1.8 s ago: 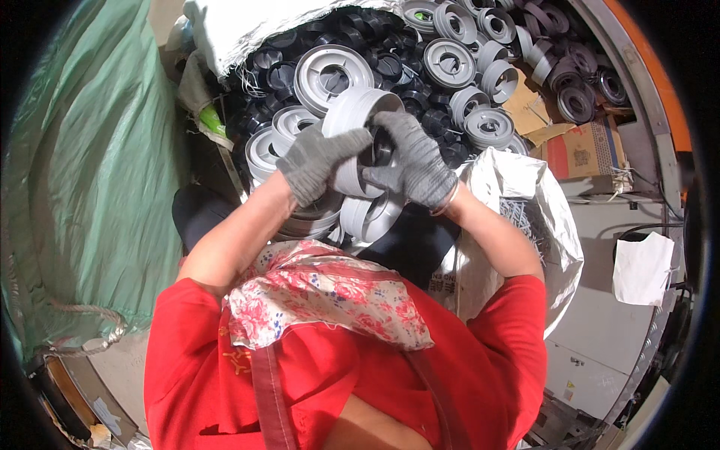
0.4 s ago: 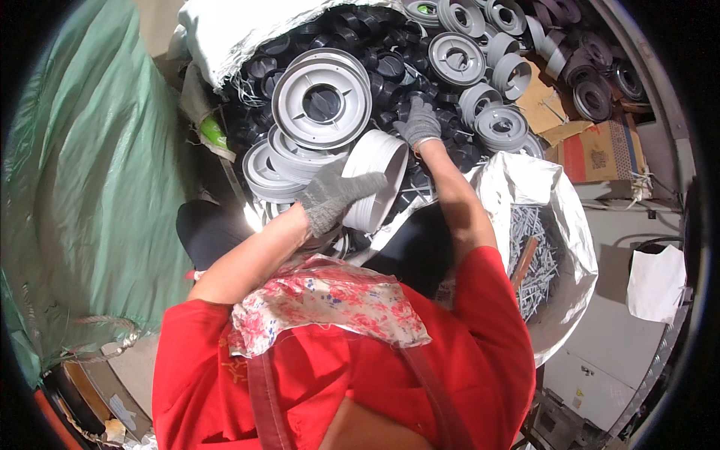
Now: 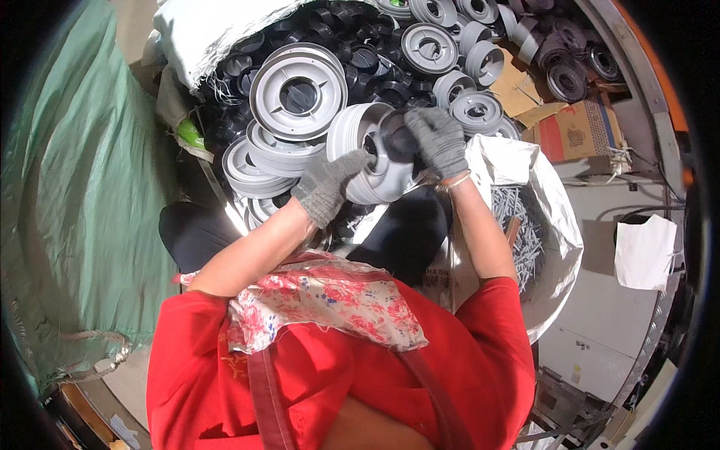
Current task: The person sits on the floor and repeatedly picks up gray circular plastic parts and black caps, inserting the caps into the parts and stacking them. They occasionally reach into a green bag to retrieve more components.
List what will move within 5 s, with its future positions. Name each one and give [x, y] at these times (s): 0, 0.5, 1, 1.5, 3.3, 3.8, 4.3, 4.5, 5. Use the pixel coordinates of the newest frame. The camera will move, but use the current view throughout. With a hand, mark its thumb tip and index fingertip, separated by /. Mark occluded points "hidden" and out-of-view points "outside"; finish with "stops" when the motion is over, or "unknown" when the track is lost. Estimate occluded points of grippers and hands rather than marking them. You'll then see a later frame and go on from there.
gray plastic wheel: [371, 153] [359, 166] [365, 168] [395, 144] [371, 206] stops
gray plastic wheel: [476, 112] [476, 112] [476, 112] [476, 112] [373, 151] [375, 149] [385, 138] [383, 147] [371, 200]
gray plastic wheel: [505, 129] [505, 129] [505, 129] [505, 129] [505, 129] [505, 129] [505, 129] [505, 129] [493, 114]
black plastic cap: [398, 135] [369, 173] [378, 177] hidden hidden hidden hidden hidden hidden
black plastic cap: hidden hidden hidden hidden [385, 151] [392, 147] [385, 141] [382, 138] [371, 198]
left hand: [365, 153]/[368, 144] [353, 165]/[364, 156] [369, 165]/[374, 152] [406, 194]/[397, 138] [366, 149]/[373, 144] [384, 161]/[382, 146] [405, 181]/[390, 135] [389, 200]/[391, 144] [381, 151]/[378, 148]
right hand: [409, 117]/[410, 112] [374, 187]/[358, 148] [383, 191]/[369, 152] [414, 141]/[399, 142] [384, 176]/[376, 121] [385, 159]/[393, 134] [399, 162]/[404, 124] [427, 113]/[430, 111] [468, 117]/[476, 108]

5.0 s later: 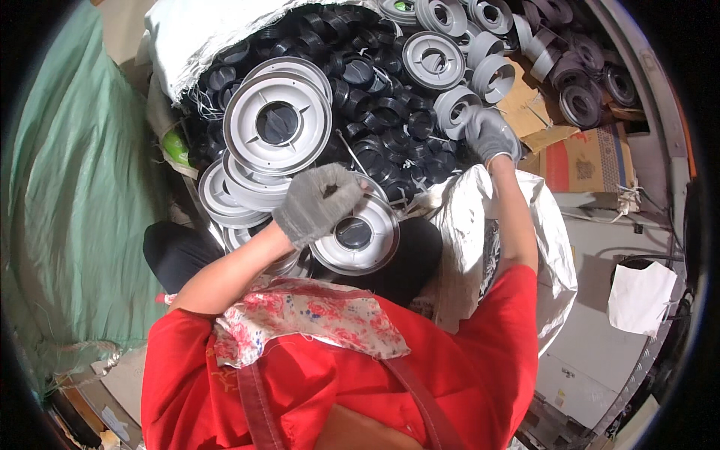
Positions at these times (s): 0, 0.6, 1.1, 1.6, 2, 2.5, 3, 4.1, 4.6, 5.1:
gray plastic wheel: [495, 137] [372, 117] [343, 128] [349, 215] [353, 168] [350, 230] [347, 243] stops
gray plastic wheel: [457, 111] [457, 111] [457, 111] [457, 111] [457, 111] [444, 99] [359, 91] [335, 156] [338, 167] [352, 162]
black plastic cap: hidden hidden [436, 102] [378, 187] [385, 162] [349, 230] [346, 238] [346, 238] [346, 238] hidden
black plastic cap: hidden hidden hidden hidden hidden hidden hidden [360, 161] [372, 167] [390, 182]
left hand: [361, 191]/[359, 184] [375, 122]/[367, 115] [377, 135]/[368, 109] [356, 186]/[368, 157] [372, 209]/[361, 160] [359, 237]/[361, 211] [374, 122]/[367, 108] [330, 199]/[336, 184] [345, 224]/[347, 177] [374, 250]/[359, 174]
right hand: [468, 135]/[477, 124] [418, 105]/[422, 95] [418, 119]/[436, 85] [385, 205]/[367, 156] [367, 204]/[388, 138] [443, 104]/[450, 105] [397, 138]/[397, 131] [350, 195]/[360, 122] [353, 204]/[369, 148] [362, 208]/[380, 144]

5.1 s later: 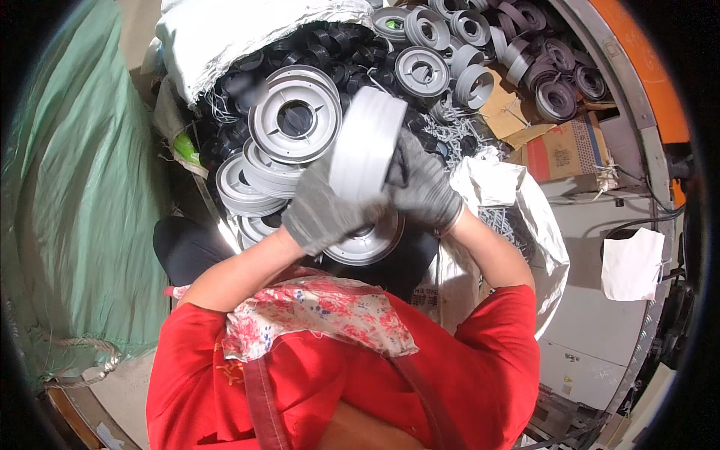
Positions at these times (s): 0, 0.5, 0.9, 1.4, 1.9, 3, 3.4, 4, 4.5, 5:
gray plastic wheel: [368, 146] [359, 211] stops
gray plastic wheel: [422, 72] [422, 70] [435, 96] [332, 94] [321, 107] [367, 86] [331, 67] [290, 67] stops
gray plastic wheel: hidden hidden [426, 77] [426, 77] [426, 77] [426, 77] [426, 81] [423, 109] [382, 129] [324, 99]
gray plastic wheel: hidden hidden hidden [446, 95] [446, 95] [446, 95] [444, 90] [448, 112] [435, 187] [412, 193]
black plastic cap: [397, 166] [356, 211] stops
black plastic cap: hidden hidden hidden hidden [339, 98] [394, 132] [319, 81] stops
left hand: [396, 204]/[378, 150] [354, 220]/[366, 173] [351, 161]/[349, 138] [292, 102]/[294, 89] [317, 116]/[325, 108] [359, 160]/[352, 84] [332, 132]/[332, 94] [353, 133]/[364, 98] [365, 123]/[350, 97] [310, 94]/[309, 78]
right hand: [376, 186]/[388, 135] [407, 92]/[422, 72] [422, 102]/[430, 87] [374, 106]/[376, 101] [341, 136]/[349, 90] [358, 116]/[356, 85] [417, 91]/[436, 77] [426, 130]/[429, 118] [425, 157]/[420, 155] [385, 113]/[396, 108]

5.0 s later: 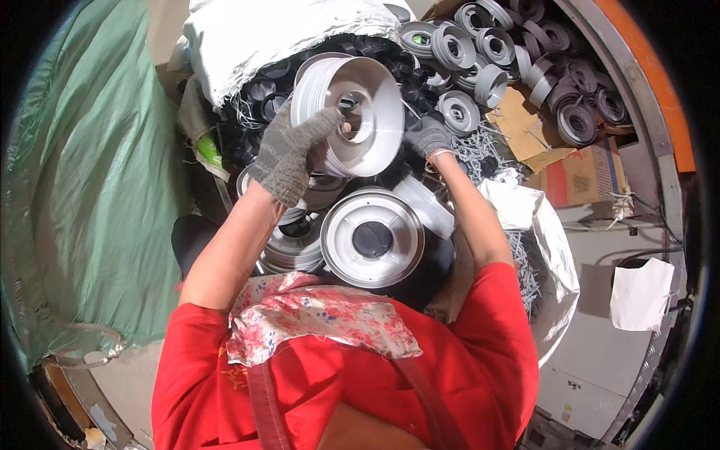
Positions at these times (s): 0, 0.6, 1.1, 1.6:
gray plastic wheel: [349, 117] [349, 143] [351, 189] [372, 179]
black plastic cap: hidden [374, 131] [366, 199] hidden
left hand: [336, 111]/[336, 94] [337, 150]/[343, 150] [341, 180]/[355, 165] [383, 255]/[359, 168]
right hand: [408, 130]/[419, 125] [368, 163]/[378, 117] [367, 202]/[344, 163] [385, 190]/[389, 138]

